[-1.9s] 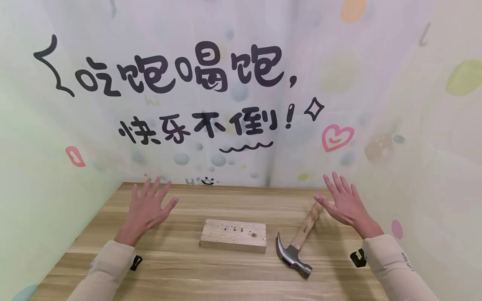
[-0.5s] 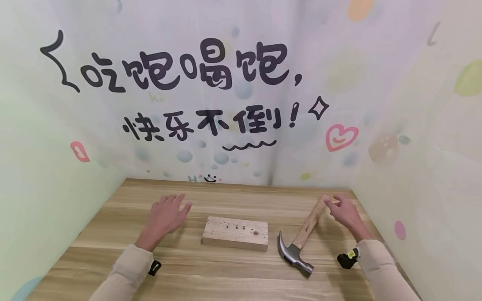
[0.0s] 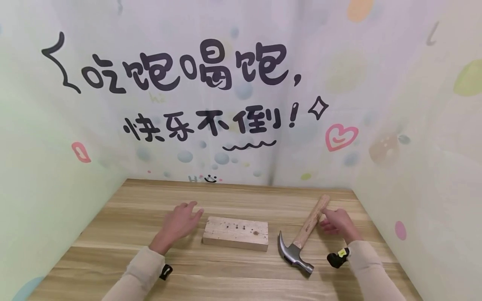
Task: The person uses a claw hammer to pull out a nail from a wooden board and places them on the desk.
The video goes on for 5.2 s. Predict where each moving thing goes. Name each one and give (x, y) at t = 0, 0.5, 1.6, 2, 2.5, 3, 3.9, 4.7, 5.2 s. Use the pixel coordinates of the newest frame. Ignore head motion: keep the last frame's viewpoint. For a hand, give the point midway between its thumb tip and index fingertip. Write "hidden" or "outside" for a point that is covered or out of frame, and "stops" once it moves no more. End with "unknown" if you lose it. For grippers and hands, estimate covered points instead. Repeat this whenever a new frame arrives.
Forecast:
claw hammer with wooden handle: (306, 232) (306, 232) (308, 229) (311, 228) (311, 224) (308, 222) (307, 220) (287, 213) (262, 211)
wooden board: (236, 232) (236, 232) (236, 233) (236, 232) (240, 233) (243, 236) (248, 238) (250, 240) (251, 241)
small metal nail: (244, 227) (244, 227) (244, 227) (244, 227) (246, 229) (248, 232) (249, 234) (253, 236) (254, 236)
small metal nail: (237, 227) (237, 227) (237, 227) (237, 227) (239, 226) (241, 227) (245, 228) (249, 230) (250, 230)
small metal nail: (227, 227) (227, 227) (227, 227) (227, 227) (230, 224) (233, 223) (238, 222) (243, 224) hidden
left hand: (198, 206) (205, 212) (213, 218) (215, 220) (218, 216) (222, 212) (230, 210) (238, 209) (241, 210)
right hand: (323, 214) (314, 218) (313, 210) (316, 203) (320, 197) (316, 191) (303, 203) (277, 203) (243, 200)

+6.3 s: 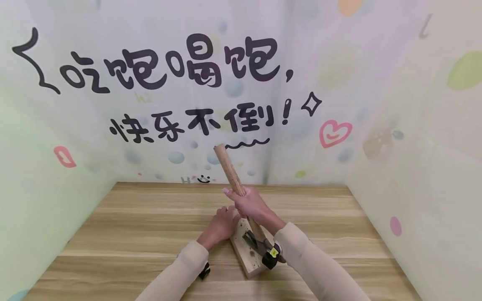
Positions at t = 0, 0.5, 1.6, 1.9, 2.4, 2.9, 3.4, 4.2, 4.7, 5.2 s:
claw hammer with wooden handle: (248, 208) (251, 209) (276, 213) (277, 214) (278, 209) (279, 206) (273, 205) (270, 212) stops
small metal nail: hidden hidden hidden hidden hidden hidden (244, 227) (225, 226) hidden hidden
left hand: (236, 212) (237, 211) (237, 210) (237, 211) (235, 209) (234, 211) (248, 235) (227, 230) (212, 244) (210, 244)
right hand: (228, 195) (231, 196) (264, 203) (266, 205) (268, 200) (269, 195) (263, 196) (259, 202) (259, 203) (256, 204)

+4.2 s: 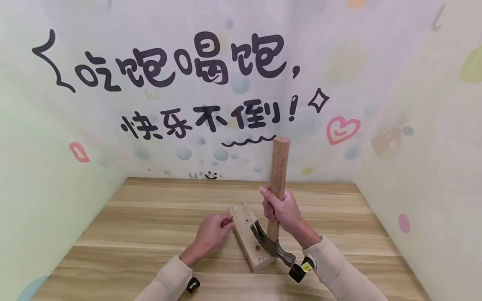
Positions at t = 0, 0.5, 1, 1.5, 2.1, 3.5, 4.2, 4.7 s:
claw hammer with wooden handle: (276, 207) (275, 207) (273, 207) (272, 207) (266, 207) (250, 196) (263, 204) (284, 214)
left hand: (233, 225) (219, 238) (217, 238) (219, 233) (233, 205) (235, 209) stops
right hand: (265, 197) (265, 198) (261, 199) (260, 200) (251, 198) (233, 183) (248, 193) (278, 202)

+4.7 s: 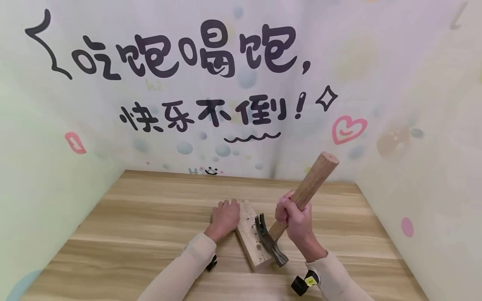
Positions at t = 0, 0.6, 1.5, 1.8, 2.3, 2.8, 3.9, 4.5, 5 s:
claw hammer with wooden handle: (288, 215) (287, 211) (292, 204) (293, 203) (291, 205) (289, 206) (285, 209) (283, 208) (276, 209)
small metal nail: (258, 221) (258, 222) (260, 217) (259, 218) (255, 219) (251, 221) (210, 221) (211, 231) hidden
left hand: (236, 205) (238, 202) (253, 216) (256, 222) (254, 227) (252, 229) (210, 226) (210, 231) (221, 220)
right hand: (283, 203) (281, 200) (283, 191) (283, 191) (282, 192) (280, 195) (274, 197) (272, 197) (262, 199)

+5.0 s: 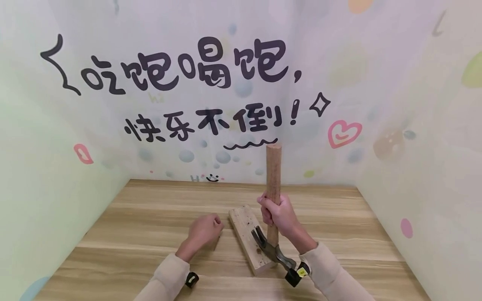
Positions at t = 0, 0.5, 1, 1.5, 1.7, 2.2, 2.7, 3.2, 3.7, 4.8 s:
claw hammer with wooden handle: (273, 212) (264, 211) (254, 206) (245, 196) (244, 193) (248, 195) (251, 199) (263, 207) (263, 207) (275, 205)
left hand: (222, 225) (233, 212) (236, 209) (236, 209) (237, 210) (236, 211) (236, 210) (237, 209) (236, 209) (235, 205)
right hand: (259, 202) (249, 202) (238, 194) (230, 186) (230, 184) (233, 180) (237, 185) (251, 195) (252, 196) (263, 195)

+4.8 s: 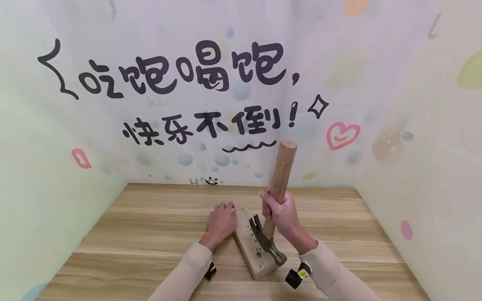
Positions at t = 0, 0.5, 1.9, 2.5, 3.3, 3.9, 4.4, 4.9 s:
claw hammer with wooden handle: (274, 208) (280, 206) (277, 214) (275, 216) (276, 216) (277, 218) (280, 219) (296, 216)
small metal nail: (253, 221) (256, 221) (222, 220) (207, 233) (209, 238) hidden hidden (208, 238)
left hand: (235, 208) (237, 213) (222, 225) (206, 236) (206, 238) (223, 221) (239, 211) (243, 213)
right hand: (262, 198) (268, 196) (265, 203) (263, 206) (264, 205) (266, 206) (269, 207) (290, 199)

